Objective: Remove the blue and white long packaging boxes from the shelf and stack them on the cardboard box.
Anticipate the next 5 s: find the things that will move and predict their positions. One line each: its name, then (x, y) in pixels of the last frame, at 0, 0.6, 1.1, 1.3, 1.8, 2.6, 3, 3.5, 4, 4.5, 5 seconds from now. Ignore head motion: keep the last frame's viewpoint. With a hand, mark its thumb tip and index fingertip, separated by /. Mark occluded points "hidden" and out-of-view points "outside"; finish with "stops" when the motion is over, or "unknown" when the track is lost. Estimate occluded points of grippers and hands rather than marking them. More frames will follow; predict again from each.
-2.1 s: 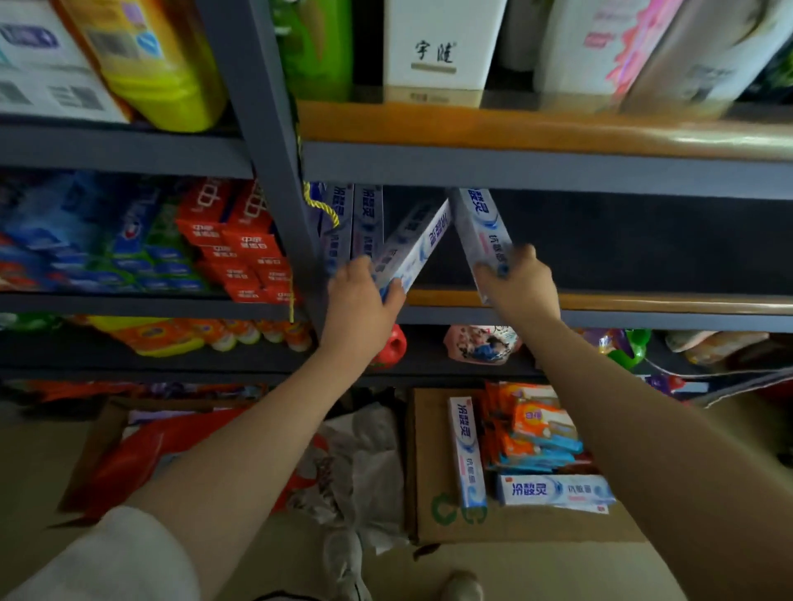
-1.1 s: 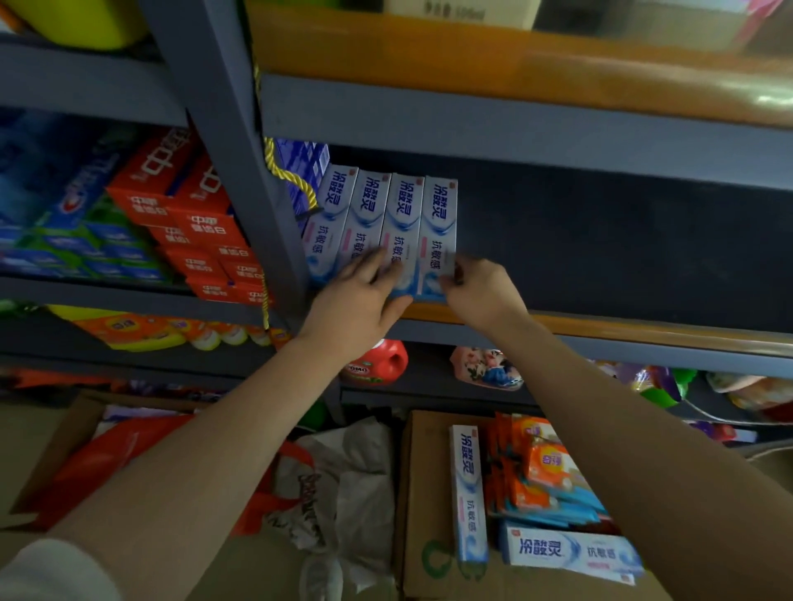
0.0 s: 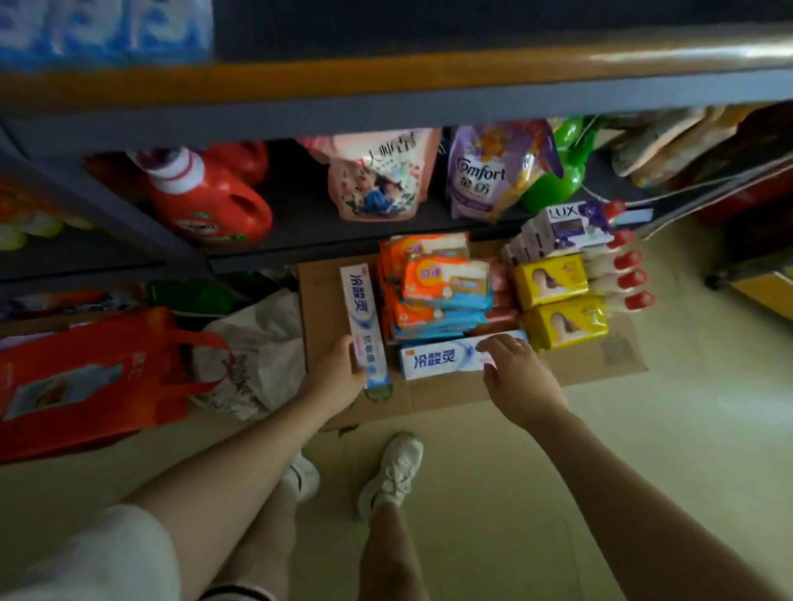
blue and white toothpaste box: (364, 325) (363, 322) (289, 310) (165, 204) outside outside outside outside stops
blue and white toothpaste box: (456, 356) (455, 355) (386, 307) (300, 145) outside outside outside outside stops
blue and white toothpaste box: (418, 363) (418, 363) (418, 363) (418, 363) (418, 363) (418, 363) (418, 363) (418, 363) (418, 363) (467, 398) (335, 191)
left hand: (366, 363)/(353, 333) (383, 354)/(361, 342) (305, 349)/(278, 319) (167, 268)/(127, 209) outside (42, 17)/outside (9, 24)/outside (174, 169)/(192, 120) (364, 357)/(372, 344) (395, 381)/(393, 354) (322, 299)/(331, 280)
right hand: (489, 367)/(479, 347) (490, 373)/(486, 344) (418, 365)/(427, 303) (331, 236)/(342, 152) outside (128, 41)/outside (115, 32)/outside (334, 185)/(329, 170) (491, 381)/(495, 341) (485, 396)/(473, 359) (414, 203)/(432, 155)

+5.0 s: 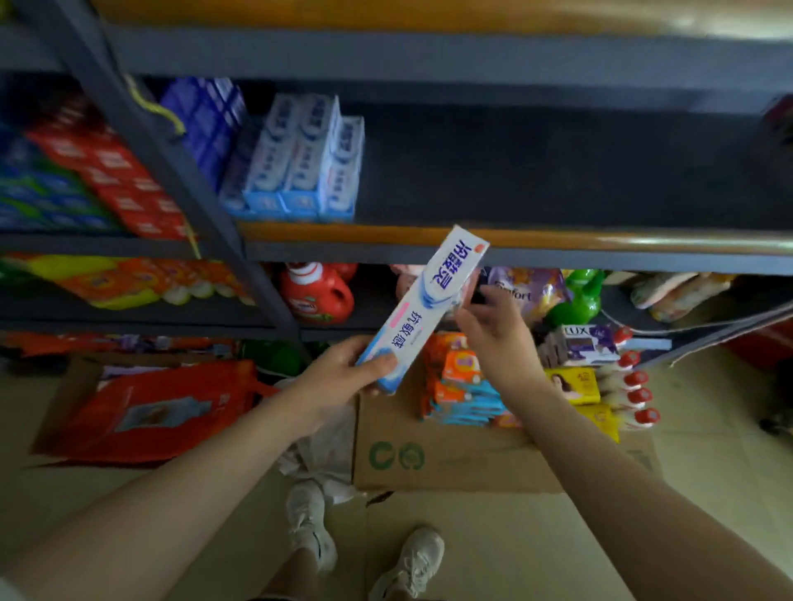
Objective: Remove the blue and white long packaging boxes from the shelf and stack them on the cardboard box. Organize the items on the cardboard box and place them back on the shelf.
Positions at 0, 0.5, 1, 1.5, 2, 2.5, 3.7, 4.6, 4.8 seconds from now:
blue and white toothpaste box: (421, 310) (347, 164) (335, 168) (340, 187) stops
orange and blue soap pack: (465, 368) (465, 368) (465, 368) (465, 368) (465, 368) (490, 360) (443, 139) (430, 138) (425, 158)
orange and blue soap pack: (460, 399) (460, 399) (460, 399) (460, 399) (460, 399) (460, 387) (376, 149) (370, 176) (373, 180)
left hand: (395, 359)/(402, 349) (304, 199)/(305, 158) (304, 217)/(310, 174) (308, 215)/(318, 179) (413, 374)/(417, 356) (456, 382)/(445, 375) (366, 149)/(351, 125) (383, 150)/(362, 108) (386, 151)/(367, 113)
right hand: (454, 313)/(468, 289) (355, 168)/(368, 162) (342, 214)/(355, 171) (366, 211)/(380, 186) (487, 373)/(494, 344) (499, 388)/(512, 349) (439, 180)/(456, 120) (401, 106)/(394, 90) (394, 156)/(387, 123)

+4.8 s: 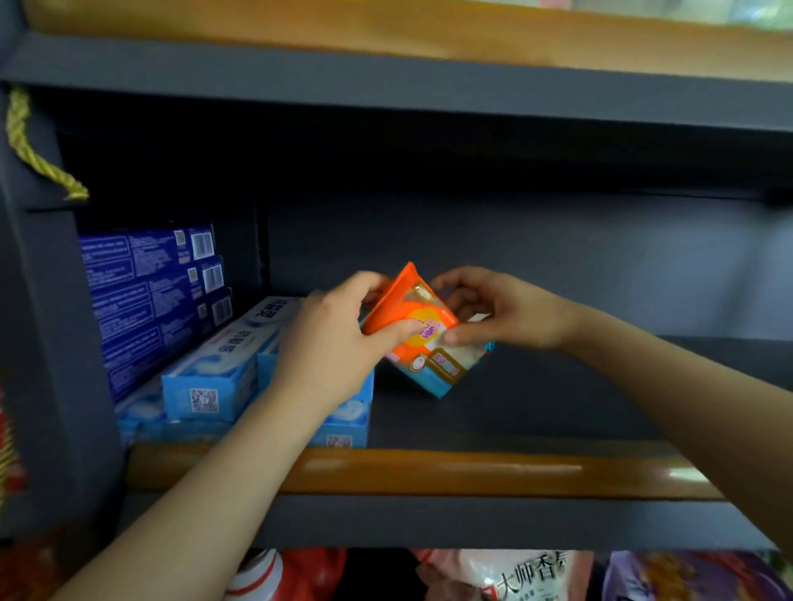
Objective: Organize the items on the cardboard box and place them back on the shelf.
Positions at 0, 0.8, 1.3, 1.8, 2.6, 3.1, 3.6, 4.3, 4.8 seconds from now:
orange and blue soap pack: (424, 332) (436, 331) (394, 369) (394, 369) (418, 336) (439, 323) (444, 330) stops
left hand: (426, 324)/(397, 283) (392, 415)/(348, 356) (371, 406)/(336, 337) (288, 421)/(267, 354) (365, 394)/(347, 350) (387, 398)/(380, 375) outside outside outside
right hand: (436, 335)/(424, 295) (443, 339)/(446, 291) (388, 310)/(382, 306) (330, 375)/(321, 327) (415, 325)/(415, 293) (476, 349)/(463, 305) outside outside outside

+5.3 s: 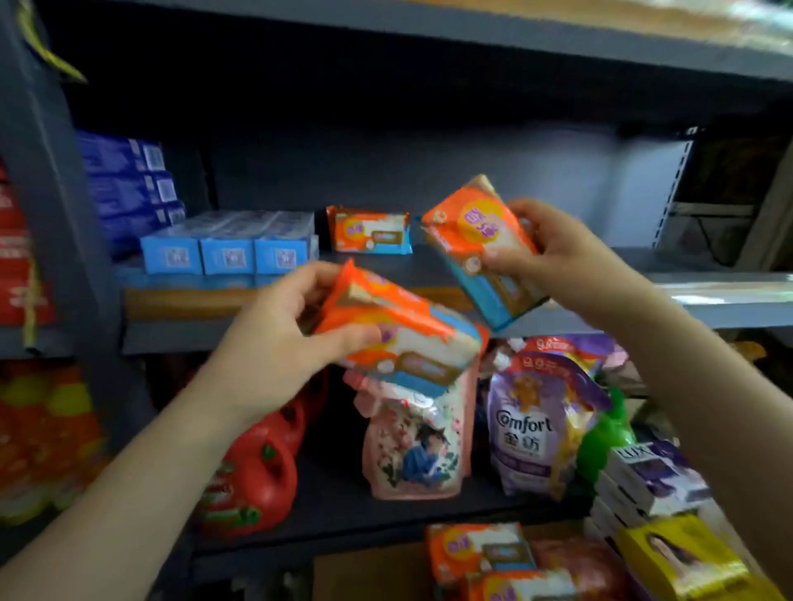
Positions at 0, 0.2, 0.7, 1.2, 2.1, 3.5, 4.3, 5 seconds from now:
orange and blue soap pack: (486, 252) (456, 239) (393, 247) (352, 220) hidden hidden hidden hidden
orange and blue soap pack: (399, 330) (342, 192) (314, 193) (309, 193) (384, 244) (373, 236) stops
orange and blue soap pack: (520, 587) hidden hidden hidden hidden outside (558, 475) (494, 229)
orange and blue soap pack: (478, 549) (478, 549) (478, 549) (478, 549) (478, 549) (478, 549) (486, 557) (343, 307)
left hand: (386, 342)/(371, 291) (331, 192)/(295, 155) (307, 207)/(271, 170) (308, 201)/(267, 162) (286, 260)/(286, 217) (443, 535)/(448, 506) (467, 569)/(445, 510) (346, 303)/(316, 263)
right hand: (473, 257)/(484, 218) (425, 226)/(432, 193) (379, 233)/(376, 212) (326, 189)/(317, 163) (390, 245)/(387, 202) outside/(486, 543) (558, 446)/(530, 481) (486, 245)/(500, 204)

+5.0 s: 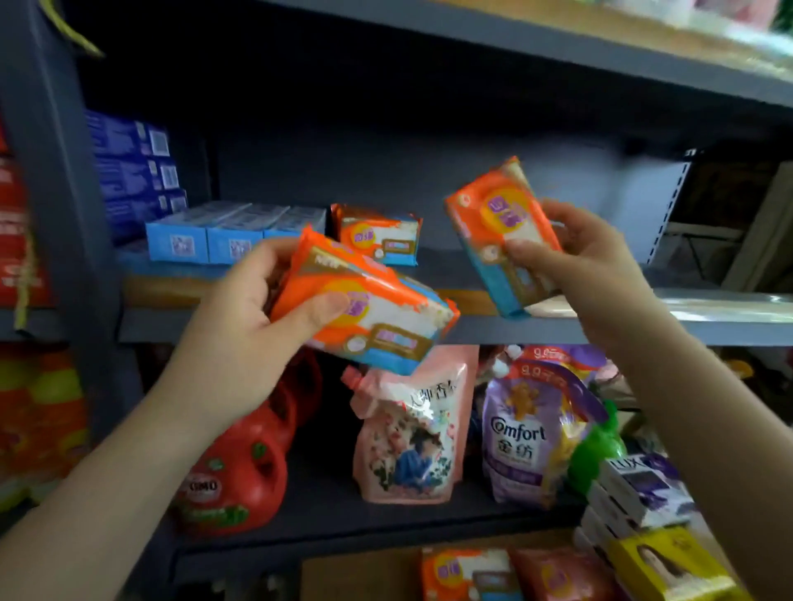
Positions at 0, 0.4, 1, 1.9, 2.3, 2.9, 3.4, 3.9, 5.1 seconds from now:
orange and blue soap pack: (506, 235) (422, 247) (381, 247) hidden hidden hidden hidden hidden hidden
orange and blue soap pack: (365, 304) (309, 190) (312, 211) (369, 238) (391, 233) (384, 252) stops
orange and blue soap pack: hidden hidden hidden hidden hidden hidden hidden outside (515, 530)
left hand: (363, 300)/(334, 258) (294, 180)/(274, 152) (302, 214)/(273, 174) (278, 247)/(264, 189) (233, 244)/(247, 207) (326, 311)/(320, 261) (356, 318)/(360, 303) (426, 540)/(430, 521) outside/(428, 548)
right hand: (499, 250)/(512, 210) (390, 240)/(394, 215) (323, 226)/(319, 192) (315, 224)/(316, 191) (288, 248)/(274, 211) (410, 257)/(414, 222) (453, 199)/(446, 189) outside/(467, 580) (509, 523)/(508, 504)

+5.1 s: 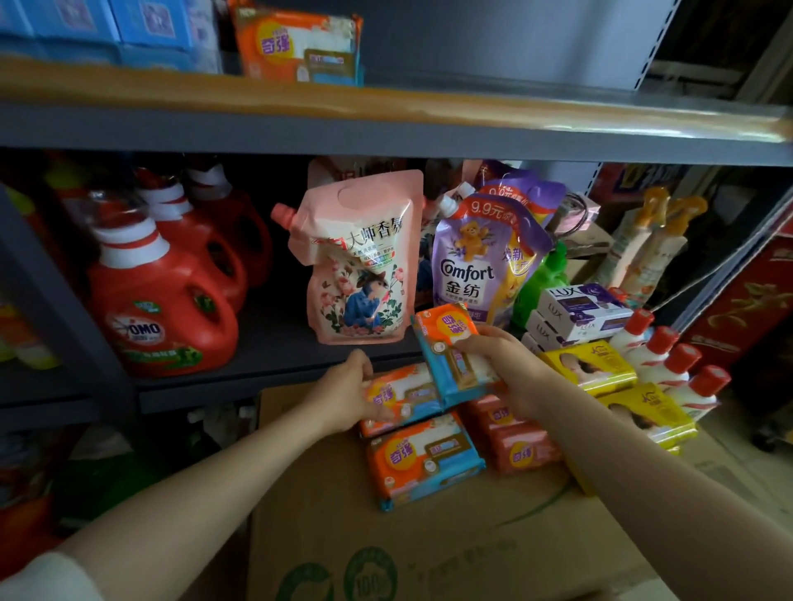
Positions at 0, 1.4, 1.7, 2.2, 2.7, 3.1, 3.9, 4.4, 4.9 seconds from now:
orange and blue soap pack: (455, 352) outside outside (314, 2) (281, 41) stops
orange and blue soap pack: (403, 397) (303, 16) (293, 41) (227, 22) hidden hidden hidden hidden hidden
left hand: (396, 413)/(375, 372) outside (280, 1)/outside outside (168, 24)/outside (152, 17)/outside outside outside (348, 334)/(353, 332)
right hand: (447, 343)/(450, 332) outside outside (329, 19)/outside (282, 46)/outside outside/(319, 25) outside/(322, 8) outside/(345, 47) (426, 423)/(413, 402)

